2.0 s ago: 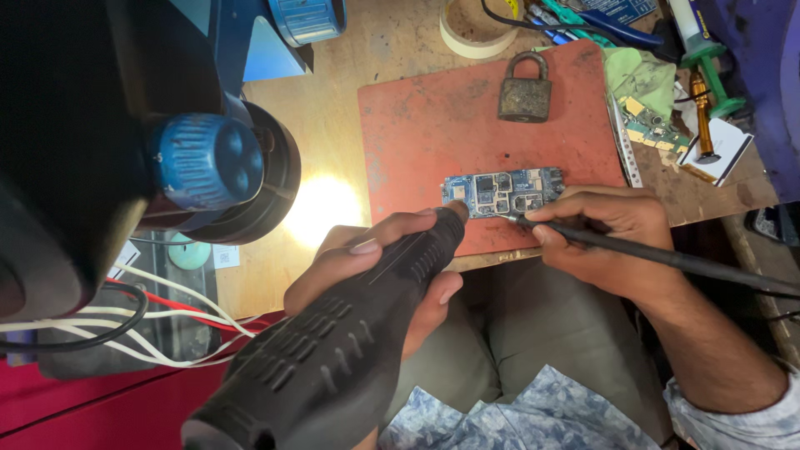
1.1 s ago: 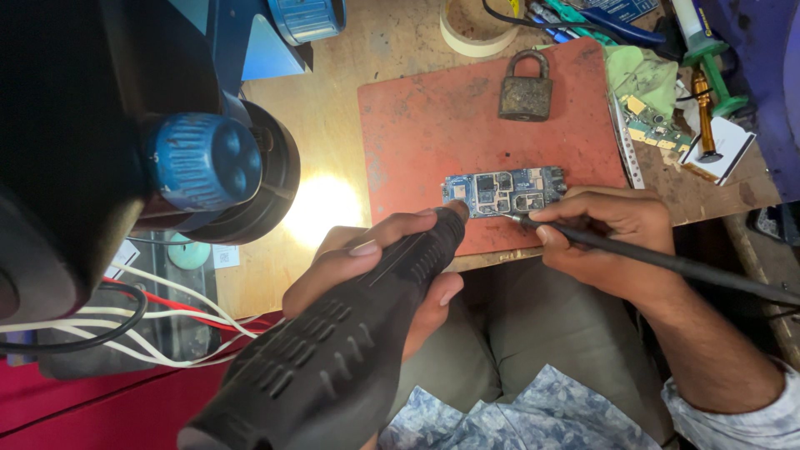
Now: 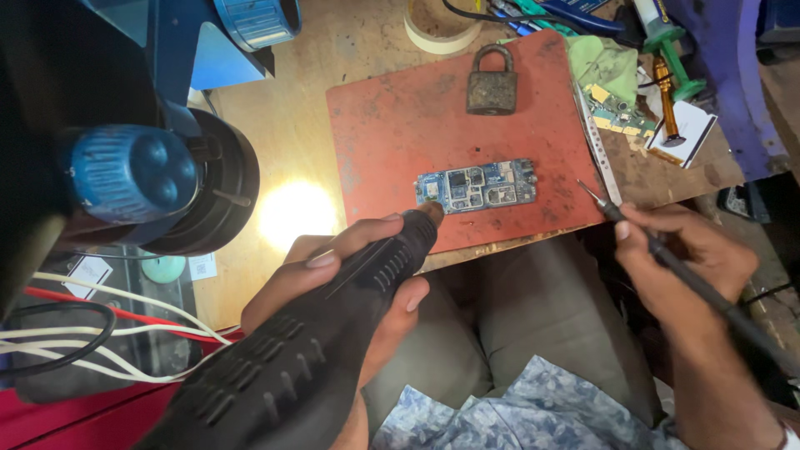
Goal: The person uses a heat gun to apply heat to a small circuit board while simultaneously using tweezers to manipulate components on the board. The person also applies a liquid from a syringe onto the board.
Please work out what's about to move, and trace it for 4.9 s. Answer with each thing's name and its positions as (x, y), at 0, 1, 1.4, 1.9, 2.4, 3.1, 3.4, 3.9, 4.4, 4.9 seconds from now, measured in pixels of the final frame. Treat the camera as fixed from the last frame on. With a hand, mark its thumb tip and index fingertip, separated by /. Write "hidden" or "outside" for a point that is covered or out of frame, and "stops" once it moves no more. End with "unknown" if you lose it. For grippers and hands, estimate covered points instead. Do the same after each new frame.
black heat gun: (306, 331) (301, 330) (302, 330) (305, 303) (294, 313) (293, 323) (300, 319) (309, 321) (325, 302) (332, 277)
black soldering iron: (669, 259) (710, 246) hidden hidden hidden hidden hidden hidden hidden hidden
metal tweezers: (596, 144) (596, 144) (596, 144) (596, 144) (596, 144) (596, 144) (583, 128) (573, 86) (561, 102) (575, 119)
left hand: (319, 256)/(397, 221) (317, 270)/(373, 244) (407, 300)/(323, 255) (412, 269)/(316, 238) (405, 265)/(307, 245) (388, 278)/(318, 223) (314, 249)/(382, 220) (320, 244)/(393, 218) (424, 269)/(331, 222) (425, 247)/(337, 209)
right hand: (624, 217)/(630, 207) (704, 226)/(700, 232) (747, 242)/(738, 250) (727, 295)/(716, 293) (673, 297)/(661, 289) (591, 141)/(616, 100) (577, 142)/(569, 112) (591, 87)/(598, 50) (538, 136)/(536, 111) (540, 151)/(538, 127)

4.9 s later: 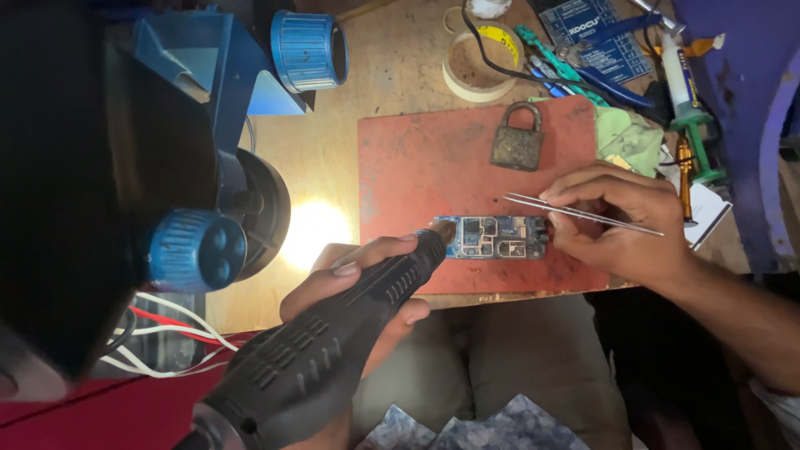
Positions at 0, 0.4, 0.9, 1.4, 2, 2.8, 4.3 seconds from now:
black heat gun: (340, 325) (341, 327) (345, 330) (351, 337) (353, 338) stops
metal tweezers: (585, 215) (579, 216) (576, 221) (563, 265) (555, 268) (556, 266) (548, 271)
left hand: (430, 305)/(354, 266) (426, 328)/(357, 283) (434, 325)/(358, 272) (447, 333)/(373, 276) (447, 333)/(375, 284) (447, 332)/(374, 280) (450, 339)/(376, 287)
right hand: (554, 219)/(554, 197) (554, 226)/(554, 204) (555, 225)/(556, 206) (544, 272)/(537, 250) (545, 273)/(535, 251) (545, 268)/(539, 252) (541, 276)/(533, 259)

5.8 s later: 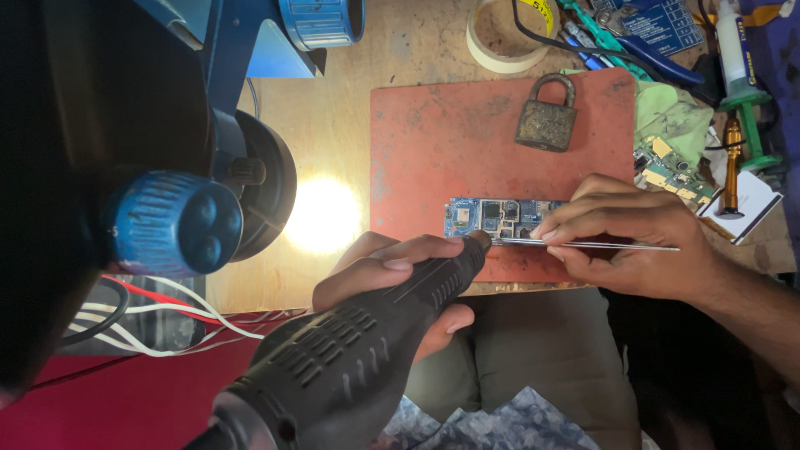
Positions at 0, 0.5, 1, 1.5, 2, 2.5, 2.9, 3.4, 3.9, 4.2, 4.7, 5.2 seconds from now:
black heat gun: (366, 324) (371, 321) (373, 318) (375, 313) (378, 314) (377, 314) (379, 314) (379, 313) (374, 311) (350, 326) (340, 322) (346, 323)
left hand: (467, 331)/(408, 267) (462, 337)/(403, 270) (473, 321)/(408, 265) (469, 313)/(409, 260) (475, 315)/(411, 266) (470, 320)/(412, 256) (471, 321)/(409, 258) (470, 320)/(411, 263) (466, 314)/(405, 264) (461, 307)/(386, 261) stops

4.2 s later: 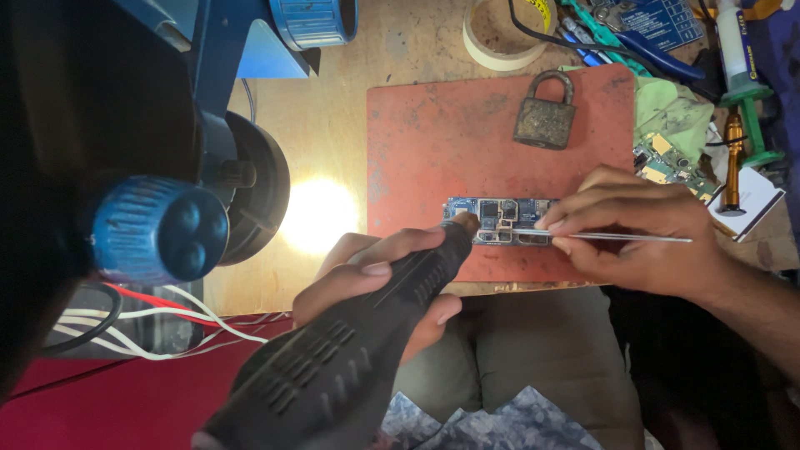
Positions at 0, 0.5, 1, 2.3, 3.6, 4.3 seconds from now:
black heat gun: (349, 325) (339, 321) (346, 322) (352, 318) (362, 316) (370, 315)
metal tweezers: (600, 235) (595, 244) (592, 243) (636, 204) (637, 214) (628, 217)
left hand: (461, 305)/(384, 260) (452, 304)/(381, 255) (456, 305)/(388, 255) (371, 281)/(445, 231) (471, 321)/(394, 263) (479, 314)/(405, 264)
right hand: (562, 248)/(559, 230) (566, 257)/(556, 236) (564, 258)/(554, 237) (595, 208)/(604, 184) (593, 229)/(600, 211) (596, 233)/(596, 213)

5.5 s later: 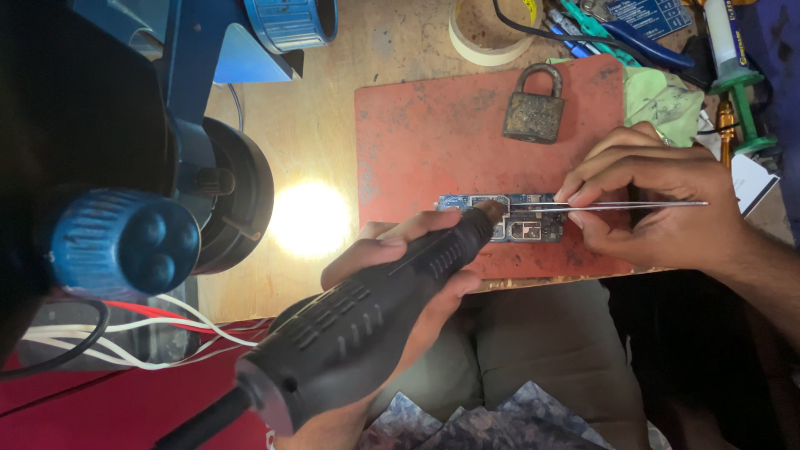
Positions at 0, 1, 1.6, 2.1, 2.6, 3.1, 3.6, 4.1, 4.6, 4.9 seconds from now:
black heat gun: (375, 292) (374, 294) (376, 295) (379, 297) (379, 296) (373, 293) (369, 291) (371, 290) (374, 277) (378, 270)
metal tweezers: (612, 205) (611, 206) (608, 206) (610, 206) (610, 205) (613, 202) (614, 203) (610, 202) (603, 196) (594, 190)
left hand: (471, 287)/(400, 242) (466, 288)/(400, 246) (469, 290)/(403, 244) (473, 292)/(405, 244) (471, 292)/(402, 245) (467, 285)/(398, 245) (462, 287)/(395, 241) (461, 284)/(394, 244) (449, 268)/(392, 237) (454, 263)/(394, 229)
right hand: (583, 223)/(581, 203) (584, 221)/(580, 204) (582, 224)/(579, 205) (581, 223)/(579, 203) (583, 221)/(580, 204) (583, 218)/(581, 202) (585, 222)/(581, 202) (584, 222)/(581, 199) (569, 207)/(576, 190) (565, 198)/(571, 185)

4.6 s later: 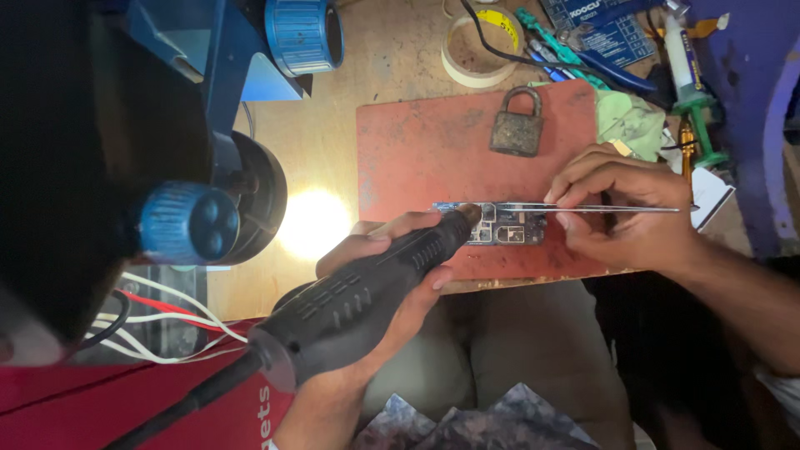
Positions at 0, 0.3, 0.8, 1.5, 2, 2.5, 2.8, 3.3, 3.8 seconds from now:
black heat gun: (370, 281) (374, 275) (381, 267) (382, 268) stops
metal tweezers: (592, 207) (585, 201) (580, 199) (579, 200) (578, 198) (578, 199) stops
left hand: (443, 275)/(388, 243) (448, 270)/(390, 236) (450, 260)/(392, 225) (451, 263)/(394, 224) (452, 263)/(393, 227) stops

